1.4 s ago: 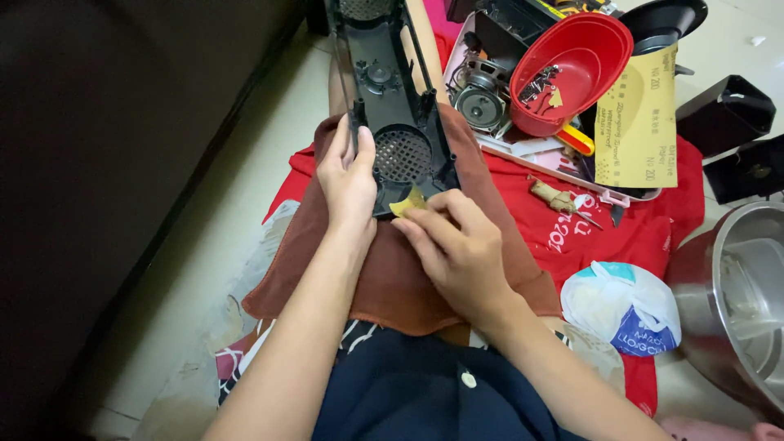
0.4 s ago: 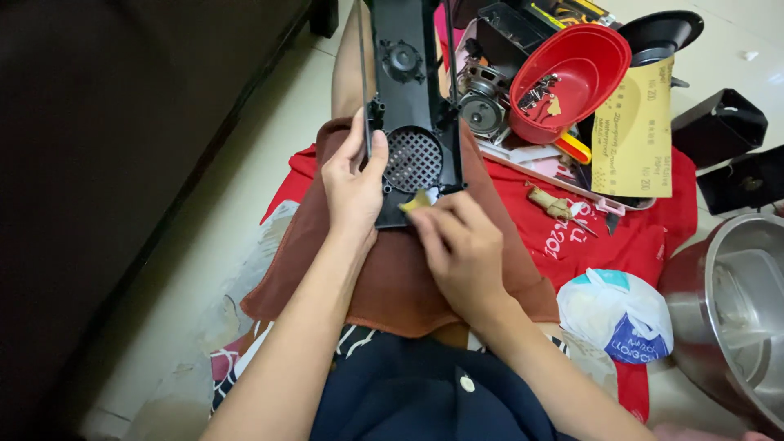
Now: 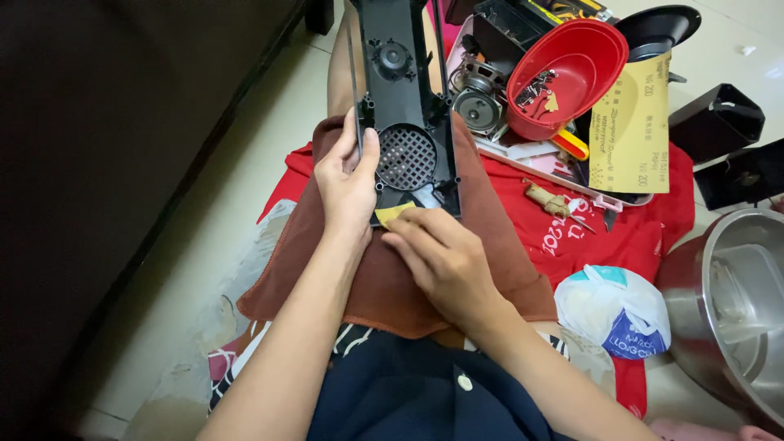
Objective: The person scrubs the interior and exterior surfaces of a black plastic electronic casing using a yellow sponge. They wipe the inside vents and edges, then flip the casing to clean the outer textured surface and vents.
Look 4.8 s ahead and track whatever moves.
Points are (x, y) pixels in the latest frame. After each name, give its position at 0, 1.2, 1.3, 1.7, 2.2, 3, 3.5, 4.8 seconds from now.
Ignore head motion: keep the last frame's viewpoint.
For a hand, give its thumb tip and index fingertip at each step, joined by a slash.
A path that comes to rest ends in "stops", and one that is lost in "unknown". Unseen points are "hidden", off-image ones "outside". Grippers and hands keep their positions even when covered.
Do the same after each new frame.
black plastic speaker casing: (393, 59) (395, 56) (393, 54) (389, 54) (394, 58) (408, 80) (413, 73) (386, 167)
small yellow sandpaper piece: (394, 214) (409, 210) (401, 216) (405, 215) (418, 214) (448, 153) (482, 131) (386, 168)
left hand: (371, 132)/(352, 109) (373, 132)/(352, 110) (371, 131)/(352, 108) (366, 133)/(348, 110) (373, 142)/(349, 112) (377, 173)/(364, 110) (379, 173)/(364, 108) (356, 113)/(368, 108)
right hand: (389, 233)/(387, 226) (401, 222)/(397, 221) (391, 233)/(386, 232) (394, 228)/(394, 226) (420, 218)/(405, 200) (444, 149)/(457, 137) (496, 126)/(503, 122) (372, 163)/(377, 151)

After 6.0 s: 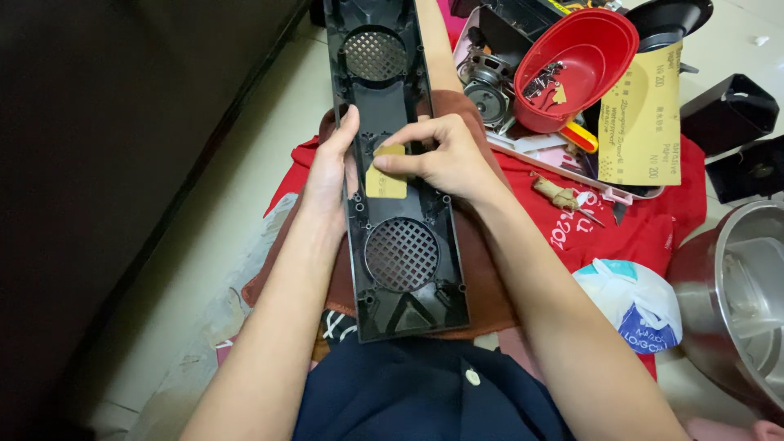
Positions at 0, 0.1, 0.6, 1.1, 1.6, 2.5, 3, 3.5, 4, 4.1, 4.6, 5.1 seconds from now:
black plastic speaker casing: (391, 157) (391, 158) (393, 157) (393, 152) (394, 158) (402, 180) (412, 196) (413, 196) (411, 193) stops
small yellow sandpaper piece: (387, 173) (388, 176) (391, 166) (393, 152) (397, 157) (402, 142) (413, 160) (413, 145) (409, 149) (413, 139) (403, 141) (402, 140)
left hand: (359, 102)/(373, 104) (357, 97)/(373, 104) (365, 97)/(375, 107) (365, 93)/(382, 105) (365, 98)/(393, 110) (380, 144)/(372, 140) (393, 123)/(395, 139) (387, 125)/(388, 141) (397, 120)/(396, 140) (395, 121)/(395, 139) stops
right hand: (369, 165)/(376, 143) (370, 168)/(375, 146) (375, 154)/(379, 138) (378, 139)/(382, 124) (379, 147)/(387, 126) (384, 135)/(390, 114) (403, 151)/(411, 112) (395, 195)/(383, 158) (413, 169)/(400, 164) (424, 153)/(413, 156) (410, 150)/(399, 148) (412, 148)/(400, 148)

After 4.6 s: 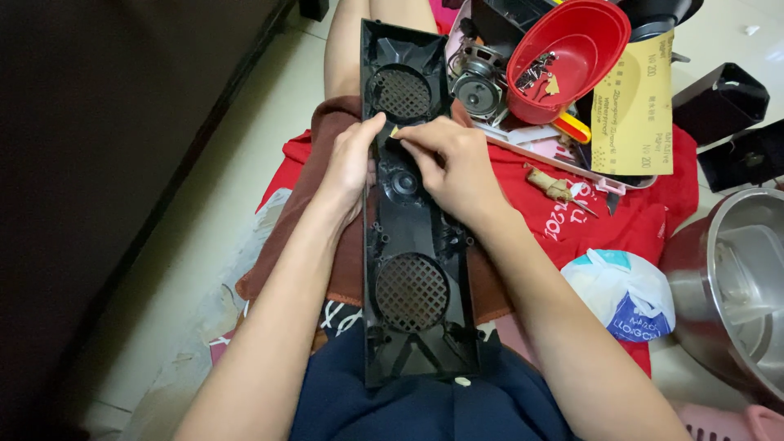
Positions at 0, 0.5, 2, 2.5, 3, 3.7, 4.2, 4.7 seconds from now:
right hand: (404, 141)/(393, 139) (406, 140)/(395, 139) (414, 145)/(414, 153) (409, 145)/(411, 151) (405, 152)/(408, 155) (414, 143)/(412, 148) (416, 140)/(414, 145) (404, 154)/(407, 159)

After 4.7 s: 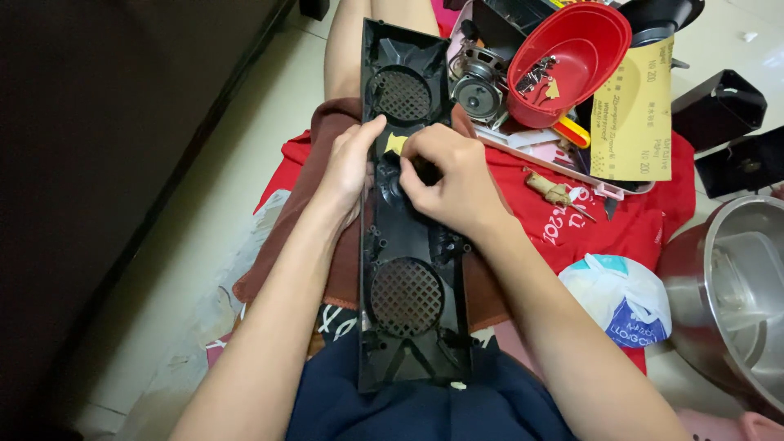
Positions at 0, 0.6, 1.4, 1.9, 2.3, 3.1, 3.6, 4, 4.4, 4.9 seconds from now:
small yellow sandpaper piece: (396, 145) (393, 124) (390, 100) (400, 93) (412, 76) (393, 77) (392, 78) (391, 78) (395, 81) (413, 81)
left hand: (387, 113)/(385, 129) (389, 112)/(391, 129) (378, 47)/(356, 78) (365, 63)/(393, 72) (382, 75)/(412, 63) (384, 82)/(384, 58) (389, 74)/(379, 55) (382, 82)/(376, 60) (383, 82)/(379, 58) (384, 84)/(378, 65)
right hand: (403, 158)/(405, 163) (412, 86)/(414, 86) (394, 113)/(393, 106) (404, 103)/(394, 99) (420, 100)/(414, 90) (415, 95)/(408, 86) (435, 87)/(428, 79) (406, 102)/(402, 90) (407, 102)/(402, 92) (423, 97)/(419, 86)

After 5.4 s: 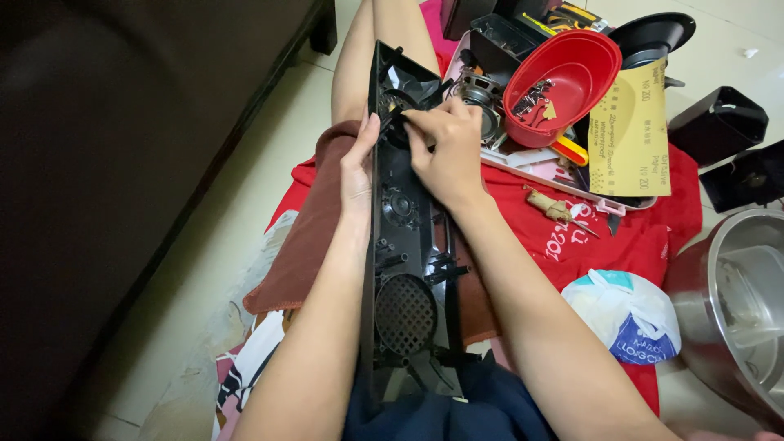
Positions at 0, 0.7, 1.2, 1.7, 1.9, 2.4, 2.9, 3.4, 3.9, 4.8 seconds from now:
right hand: (410, 127)/(405, 117) (417, 122)/(414, 114) (418, 122)/(416, 113) (407, 127)/(404, 116) (417, 124)/(414, 117) (402, 129)/(401, 119) (419, 121)/(416, 114) (401, 125)/(401, 116) (418, 82)/(414, 75) (408, 111)/(397, 92)

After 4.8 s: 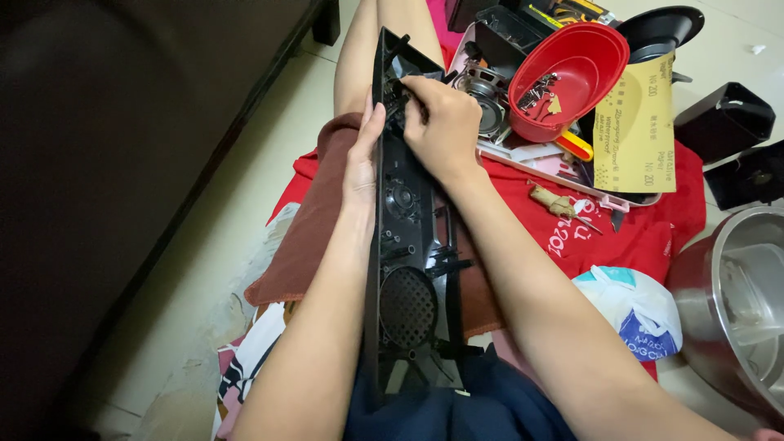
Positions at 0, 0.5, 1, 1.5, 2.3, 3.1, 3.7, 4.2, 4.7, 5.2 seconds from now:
right hand: (412, 102)/(401, 83) (410, 109)/(401, 90) (406, 109)/(396, 93) (411, 107)/(409, 88) (408, 109)/(401, 95) (409, 109)/(404, 93) (405, 108)/(400, 107) (408, 107)/(402, 111) stops

